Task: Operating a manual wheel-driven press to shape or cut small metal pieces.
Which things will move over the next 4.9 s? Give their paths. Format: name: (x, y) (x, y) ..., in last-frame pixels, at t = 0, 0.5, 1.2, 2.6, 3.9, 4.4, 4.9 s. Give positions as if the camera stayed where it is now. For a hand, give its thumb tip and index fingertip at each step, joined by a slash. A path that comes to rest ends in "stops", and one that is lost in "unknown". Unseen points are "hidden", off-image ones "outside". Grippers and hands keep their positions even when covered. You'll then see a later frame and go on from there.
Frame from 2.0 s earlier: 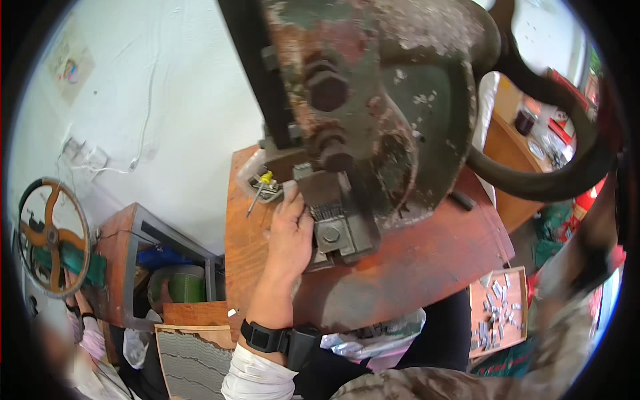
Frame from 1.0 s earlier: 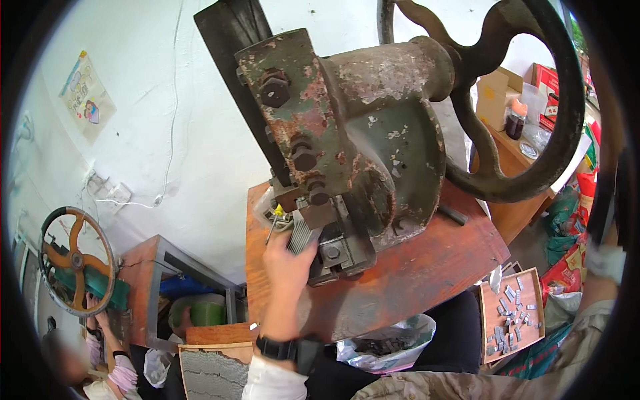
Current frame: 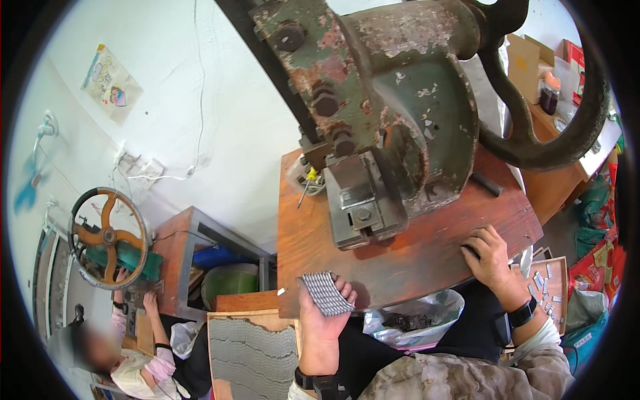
stack of thin metal strips: (326, 294) (403, 317) hidden hidden hidden hidden hidden
stack of thin metal strips: hidden hidden (243, 391) (302, 245) (355, 192) stops
left hand: (296, 278)/(333, 279) (405, 320)/(398, 315) (239, 391)/(230, 387) (302, 248)/(295, 240) (340, 192)/(337, 175) stops
right hand: (464, 249)/(467, 243) (462, 246)/(464, 240) (495, 222)/(491, 218) (464, 247)/(466, 241) (358, 202)/(377, 172) (361, 200)/(373, 169) (361, 199)/(371, 170)

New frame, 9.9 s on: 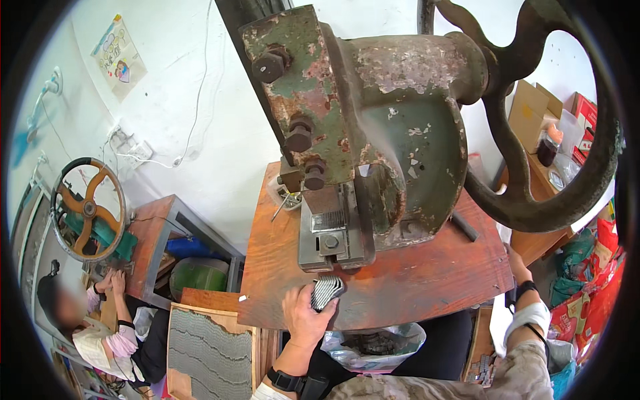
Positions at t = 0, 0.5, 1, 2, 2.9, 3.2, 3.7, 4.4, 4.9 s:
stack of thin metal strips: (326, 293) (332, 289) (283, 302) (363, 347) hidden hidden hidden hidden hidden
stack of thin metal strips: hidden hidden hidden hidden (202, 387) (200, 381) (278, 264) (327, 218) (334, 218)
white plastic bag with green and red print: (503, 295) (509, 326) stops
left hand: (333, 302)/(313, 287) (338, 300)/(322, 274) (267, 287)/(296, 287) (351, 353)/(344, 342) (207, 393)/(196, 382) (200, 387)/(193, 384) (277, 269)/(272, 259) (310, 213)/(316, 201) (321, 218)/(321, 197)
right hand: (500, 260)/(504, 244) (523, 279)/(524, 273) (457, 278)/(458, 268) (459, 273)/(457, 266) (484, 253)/(482, 246) (484, 255)/(482, 250) (457, 276)/(458, 270) (440, 279)/(442, 269) (340, 230)/(356, 204)

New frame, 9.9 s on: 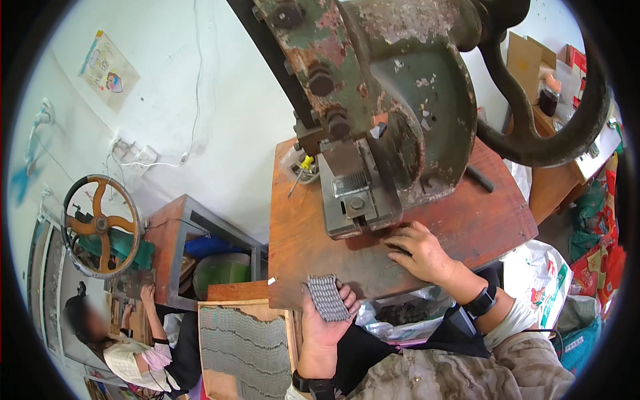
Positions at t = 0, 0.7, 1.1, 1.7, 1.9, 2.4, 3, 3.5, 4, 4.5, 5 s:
stack of thin metal strips: (327, 298) (397, 331) hidden hidden hidden hidden hidden hidden hidden hidden hidden
stack of thin metal strips: hidden hidden (248, 387) (247, 387) (249, 389) (244, 387) (284, 306) (364, 262) (357, 264) (325, 274) (335, 179)
left hand: (298, 282)/(336, 286) (405, 333)/(399, 322) (245, 388)/(235, 382) (249, 390)/(239, 383) (256, 394)/(246, 386) (248, 391)/(234, 383) (293, 317)/(280, 295) (362, 276)/(355, 247) (361, 279)/(347, 253) (330, 282)/(317, 265) (349, 175)/(332, 174)
right hand: (393, 257)/(388, 241) (390, 261)/(385, 247) (404, 253)/(398, 243) (411, 244)/(405, 236) (410, 245)/(405, 237) (410, 244)/(405, 236) (399, 259)/(395, 248) (366, 284)/(373, 233) (371, 275)/(355, 243) (387, 274)/(377, 249) (384, 273)/(378, 257)

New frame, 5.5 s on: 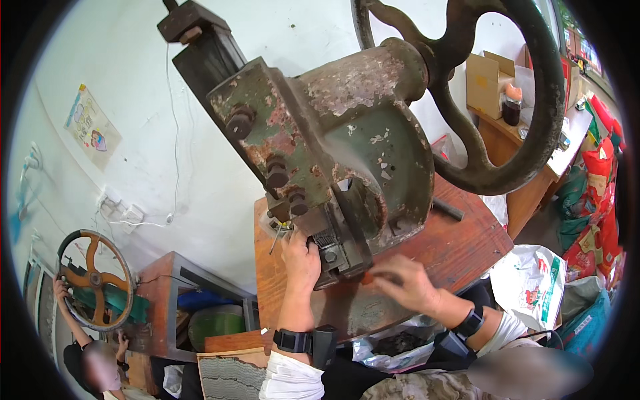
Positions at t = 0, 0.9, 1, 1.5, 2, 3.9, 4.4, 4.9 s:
large dark press handwheel with red rim section: (453, 60) (453, 60) (453, 60) (453, 60) (453, 60) (451, 59) (465, 52) (448, 55)
left hand: (310, 240)/(310, 223) (316, 239)/(310, 219) (317, 239)/(313, 219) (315, 241)/(310, 223) (324, 241)/(325, 221) (458, 167)/(466, 151) (489, 162)/(495, 149) (310, 242)/(309, 229)
right hand: (375, 288)/(369, 273) (333, 262)/(323, 211) (334, 254)/(331, 203) (330, 250)/(330, 208) (518, 37)/outside outside outside (506, 143)/(519, 129)

